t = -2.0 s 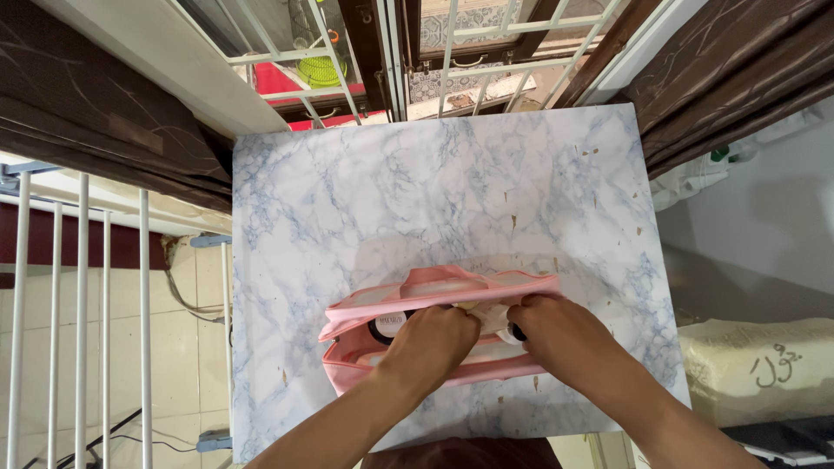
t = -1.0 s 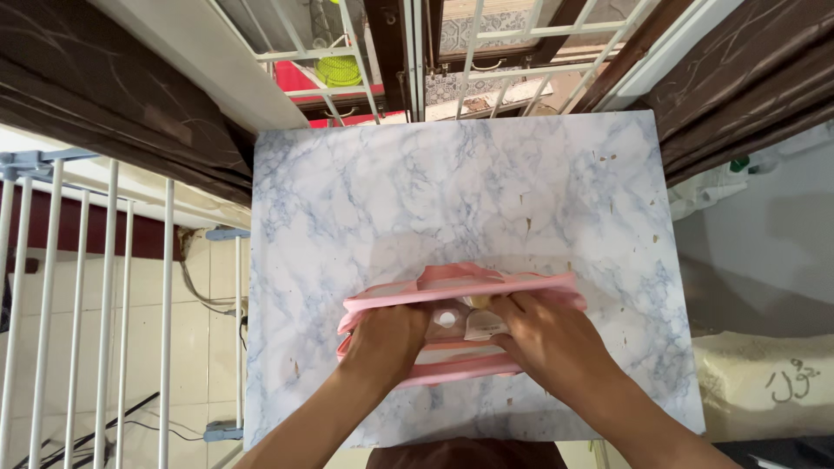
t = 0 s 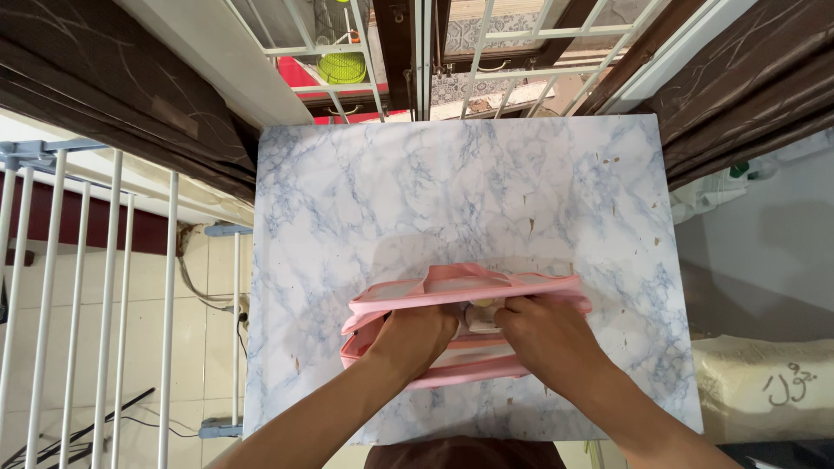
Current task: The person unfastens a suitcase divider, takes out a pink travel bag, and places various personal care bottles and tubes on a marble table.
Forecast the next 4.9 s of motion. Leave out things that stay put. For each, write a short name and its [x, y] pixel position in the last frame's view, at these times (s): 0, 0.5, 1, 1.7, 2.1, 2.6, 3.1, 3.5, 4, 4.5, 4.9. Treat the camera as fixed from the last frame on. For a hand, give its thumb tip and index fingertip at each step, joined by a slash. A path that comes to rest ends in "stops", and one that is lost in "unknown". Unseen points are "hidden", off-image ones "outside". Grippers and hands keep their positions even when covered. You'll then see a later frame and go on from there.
pink travel bag: [464, 327] [476, 322] [491, 316] [501, 323] [493, 324] [480, 332] [492, 349] [510, 363] [499, 349] [512, 348] [509, 346]
white jar with black lid: hidden [431, 310] hidden hidden hidden [403, 324] hidden hidden hidden hidden hidden
clear bottle with yellow cap: [509, 300] [509, 300] [509, 300] [509, 300] [509, 300] [509, 300] [509, 300] [509, 300] [509, 300] [524, 318] [526, 318]
magenta tube: hidden hidden hidden [485, 296] [476, 300] [463, 305] [463, 305] [469, 304] [476, 303] [482, 302] hidden
pale beige tube: [482, 319] hidden hidden hidden hidden hidden [518, 339] stops
left hand: [439, 353]/[444, 299] [436, 367]/[426, 304] [437, 361]/[419, 302] [431, 368]/[426, 294] [429, 369]/[422, 296] [483, 382]/[467, 317] [461, 378]/[452, 324] [493, 401]/[492, 305] [460, 342]/[473, 328] [474, 319]/[468, 305] [472, 323]/[467, 318]
right hand: [525, 333]/[515, 330] [473, 368]/[443, 308] [443, 336]/[429, 309] [421, 309]/[417, 299] [432, 326]/[425, 314] [505, 371]/[496, 321] [532, 352]/[511, 318] [549, 358]/[527, 339] [542, 348]/[532, 344] [562, 338]/[538, 328] [534, 332]/[526, 325]

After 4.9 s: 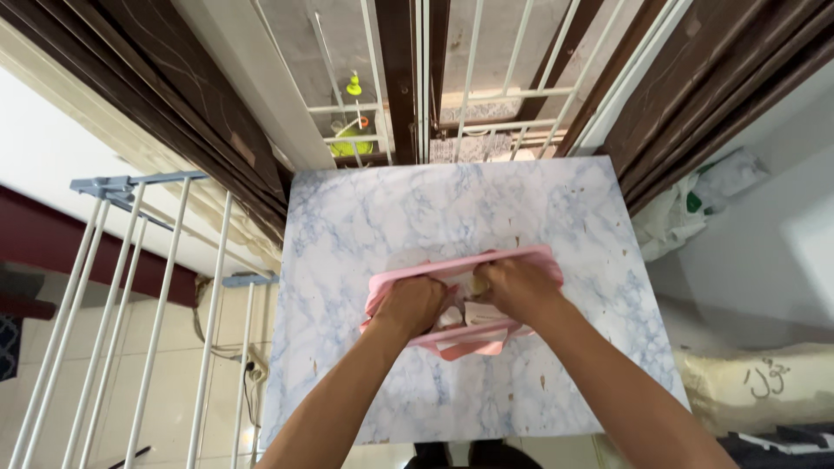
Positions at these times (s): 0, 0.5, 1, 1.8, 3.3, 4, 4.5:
pink travel bag: [463, 301] [455, 303] [442, 308] stops
clear bottle with yellow cap: [480, 283] [480, 283] [478, 287] [480, 283] [488, 302] [463, 296] [468, 296]
left hand: [440, 296]/[437, 295] [443, 318]/[445, 302] [435, 307]/[436, 305] [421, 300]/[425, 293] [439, 314]/[438, 314] [453, 334]/[446, 330] [459, 314]/[457, 318]
right hand: [484, 291]/[478, 286] [494, 296]/[490, 287] [511, 333]/[509, 336] [498, 297]/[488, 285] [497, 312]/[484, 310] [509, 321]/[500, 315] [513, 315]/[511, 317]

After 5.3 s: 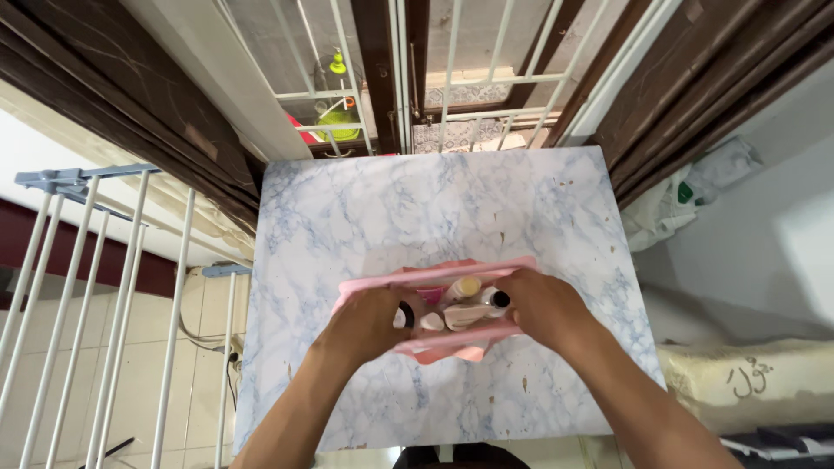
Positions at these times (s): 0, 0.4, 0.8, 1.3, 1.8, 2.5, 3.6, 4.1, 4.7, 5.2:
white jar with black lid: [400, 315] hidden hidden hidden [398, 287] [421, 265] [492, 364] [470, 376] [494, 399] [464, 284]
white spray bottle with orange label: [433, 322] [433, 322] [432, 313] [432, 303] [294, 282] [298, 254] [429, 402] [426, 410] [422, 412] [322, 328]
pale beige tube: [465, 315] [465, 315] [473, 321] [468, 318] hidden hidden [482, 310] [482, 310] [482, 310] hidden
left hand: [415, 333]/[417, 320] [421, 310]/[425, 302] [429, 306]/[433, 299] [428, 313]/[419, 306] [252, 261]/[284, 253] [393, 254]/[397, 245] [450, 384]/[482, 333] [470, 407]/[466, 333] [462, 420]/[483, 353] [373, 287]/[377, 286]
right hand: [518, 314]/[501, 294] [491, 314]/[485, 313] [498, 321]/[492, 314] [477, 306]/[471, 295] [389, 291]/[385, 281] [406, 300]/[406, 224] [493, 409]/[507, 337] [475, 400]/[470, 350] [516, 446]/[503, 374] [468, 292]/[473, 245]

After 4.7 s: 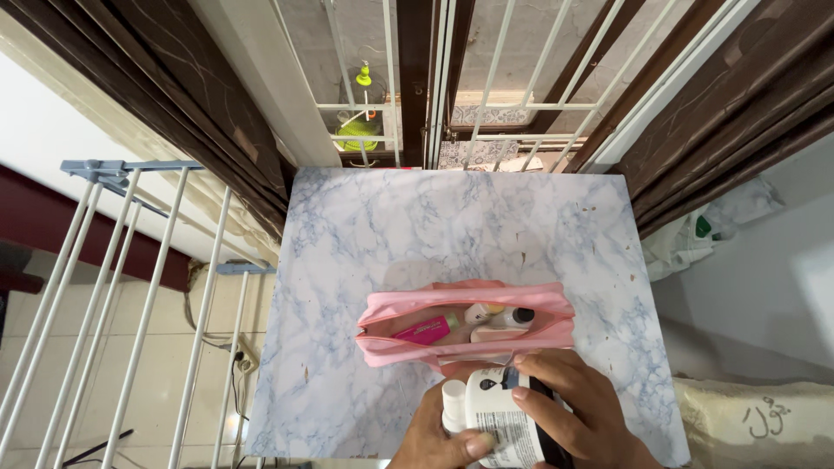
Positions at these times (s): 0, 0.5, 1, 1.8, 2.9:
pink travel bag: [465, 324] [465, 324] [472, 305] [449, 316] [491, 341]
white jar with black lid: [512, 417] [479, 309] [420, 305] hidden hidden
white spray bottle with orange label: [455, 414] [372, 331] [394, 333] [391, 321] hidden
magenta tube: [427, 330] [427, 330] hidden hidden [484, 334]
left hand: [482, 438]/[498, 377] [395, 310]/[397, 310] [402, 347]/[389, 332] [421, 328]/[408, 307] [465, 355]/[460, 342]
right hand: [536, 459]/[521, 389] [484, 315]/[487, 272] [421, 335]/[406, 292] [384, 315]/[380, 301] [498, 335]/[492, 335]

